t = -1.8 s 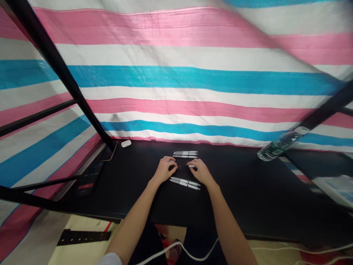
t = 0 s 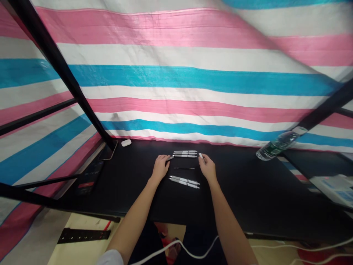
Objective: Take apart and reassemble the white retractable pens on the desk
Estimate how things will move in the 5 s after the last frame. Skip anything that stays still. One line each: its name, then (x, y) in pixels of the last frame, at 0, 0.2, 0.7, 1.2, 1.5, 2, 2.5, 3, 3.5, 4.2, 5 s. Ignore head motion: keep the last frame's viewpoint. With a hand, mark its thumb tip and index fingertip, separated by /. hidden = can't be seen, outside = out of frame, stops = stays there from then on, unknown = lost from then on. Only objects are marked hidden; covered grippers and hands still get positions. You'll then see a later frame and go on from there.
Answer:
grey pen grip section: (170, 158) (170, 157) (161, 155) (163, 155) (162, 154) (165, 155) (165, 154) (164, 152) (167, 155) (169, 155) (168, 160)
white pen barrel: (201, 156) (201, 156) (203, 158) (201, 159) (201, 158) (201, 156) (202, 155) (202, 156) (199, 156) (198, 155) (197, 162)
left hand: (169, 161)/(172, 156) (169, 159)/(172, 156) (160, 152)/(165, 152) (163, 152)/(164, 153) (166, 152)/(165, 153) (168, 155)/(168, 155) (168, 155)/(167, 152) (164, 152)/(169, 153) (170, 157)/(169, 156) (170, 157)/(169, 157) (169, 161)/(171, 158)
right hand: (199, 157)/(199, 155) (199, 157)/(200, 157) (209, 152)/(200, 152) (200, 156)/(200, 154) (200, 155)/(201, 154) (200, 155)/(200, 155) (200, 155)/(200, 150) (202, 154)/(199, 150) (196, 157)/(198, 153) (198, 157)/(197, 154) (197, 163)/(195, 160)

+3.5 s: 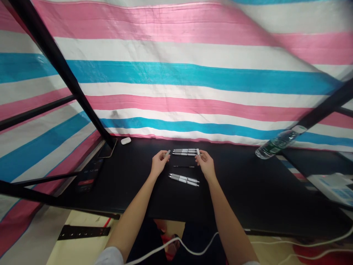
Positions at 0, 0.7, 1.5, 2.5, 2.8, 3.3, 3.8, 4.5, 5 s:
white pen barrel: (199, 154) (198, 153) (196, 160) (205, 163) stops
thin black ink refill: (184, 166) (184, 166) (184, 166) (183, 166) (183, 166) (183, 162) (180, 155) stops
left hand: (170, 155)/(169, 154) (170, 155)/(169, 155) (169, 159)/(171, 156) (167, 158)/(169, 155) (169, 157)/(171, 155) (176, 161)/(178, 162) (176, 158)/(176, 157) (168, 151)/(170, 154) (169, 152)/(169, 151)
right hand: (196, 155)/(197, 152) (197, 155)/(196, 152) (197, 161)/(195, 158) (186, 166)/(185, 165) (187, 166)/(186, 167) (188, 162)/(187, 163) (189, 156)/(186, 156) (199, 152)/(196, 152) (198, 152)/(194, 152)

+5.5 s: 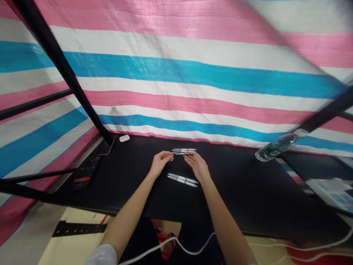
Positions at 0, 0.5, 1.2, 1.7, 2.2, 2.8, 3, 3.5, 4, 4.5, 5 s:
grey pen grip section: hidden hidden (164, 155) (164, 155) (166, 154) (166, 153) (168, 151) (163, 149) (167, 151) (169, 152) (174, 156)
thin black ink refill: (181, 155) (181, 155) (180, 163) (179, 165) (181, 163) (181, 163) (182, 163) (183, 158) (181, 153) (181, 154) (183, 157)
left hand: (173, 156)/(172, 154) (174, 157)/(173, 155) (174, 163)/(176, 164) (174, 165)/(176, 165) (166, 156)/(169, 155) (163, 153)/(166, 154) (165, 151)/(165, 151) (159, 148)/(160, 146) (164, 150)/(163, 149) (167, 151)/(166, 150) (171, 154)/(171, 153)
right hand: (194, 153)/(190, 153) (193, 154)/(189, 154) (184, 163)/(184, 164) (185, 166)/(182, 166) (186, 164)/(183, 164) (187, 165)/(184, 164) (187, 164)/(185, 166) (188, 157)/(189, 158) (193, 155)/(191, 154) (192, 155)/(190, 155) (187, 157)/(184, 156)

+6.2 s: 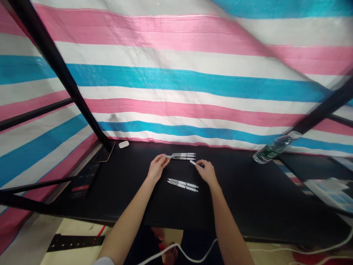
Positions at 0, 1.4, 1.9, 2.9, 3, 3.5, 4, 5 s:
grey pen grip section: (168, 157) (171, 154) (170, 154) (176, 156) stops
white pen barrel: (195, 163) (199, 156) (198, 155) (193, 157) (192, 157) stops
left hand: (166, 156)/(164, 155) (167, 153)/(166, 153) (168, 153)/(167, 153) (173, 156)/(172, 155) (173, 155)/(173, 155) stops
right hand: (196, 165)/(196, 165) (198, 157)/(197, 156) (197, 156)/(196, 155) (193, 158)/(191, 156) stops

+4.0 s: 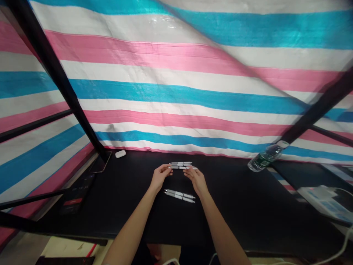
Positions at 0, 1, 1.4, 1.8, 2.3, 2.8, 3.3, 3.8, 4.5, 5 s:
grey pen grip section: (175, 167) (174, 167) (174, 168) (175, 168) (175, 168) (176, 169) (188, 174) (190, 173) (183, 176) (174, 173)
white pen barrel: (188, 168) (187, 168) (187, 168) (187, 168) (187, 168) (189, 167) (202, 171) (203, 172) (195, 173) (185, 173)
left hand: (172, 168)/(172, 166) (171, 167)/(171, 167) (172, 168)/(171, 166) (172, 168)/(171, 166) (172, 167)/(172, 168) (173, 167)/(172, 167) (167, 164)/(170, 167) (167, 164)/(170, 167) (178, 174)/(179, 172) (174, 174)/(176, 172)
right hand: (190, 167)/(188, 167) (189, 168)/(188, 167) (189, 168)/(188, 167) (189, 168)/(188, 167) (189, 168)/(187, 167) (192, 166)/(190, 166) (214, 167)/(206, 171) (213, 168)/(208, 173) (202, 165)/(201, 174) (186, 171)/(187, 172)

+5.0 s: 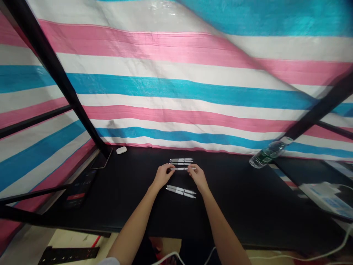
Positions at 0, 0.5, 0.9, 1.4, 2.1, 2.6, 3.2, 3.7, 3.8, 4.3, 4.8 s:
white retractable pen: (181, 189) (181, 189) (181, 189) (181, 189) (181, 189) (181, 189) (181, 189) (181, 189) (181, 189) (184, 179) (183, 178)
left hand: (175, 170)/(177, 168) (171, 169)/(174, 166) (171, 167)/(173, 167) (172, 168)/(175, 169) (173, 169)/(176, 168) (173, 168)/(176, 167) (173, 169)/(176, 168) (174, 169)/(176, 172) (174, 169)/(176, 172) (175, 169)/(176, 172) (182, 203)/(181, 198)
right hand: (187, 167)/(188, 168) (191, 170)/(190, 168) (191, 170)/(189, 168) (193, 168)/(190, 168) (190, 169)/(187, 168) (190, 170)/(186, 167) (189, 169)/(186, 169) (180, 182)/(183, 183) (179, 187)/(181, 186) (182, 179)/(182, 180) (183, 177)/(183, 178)

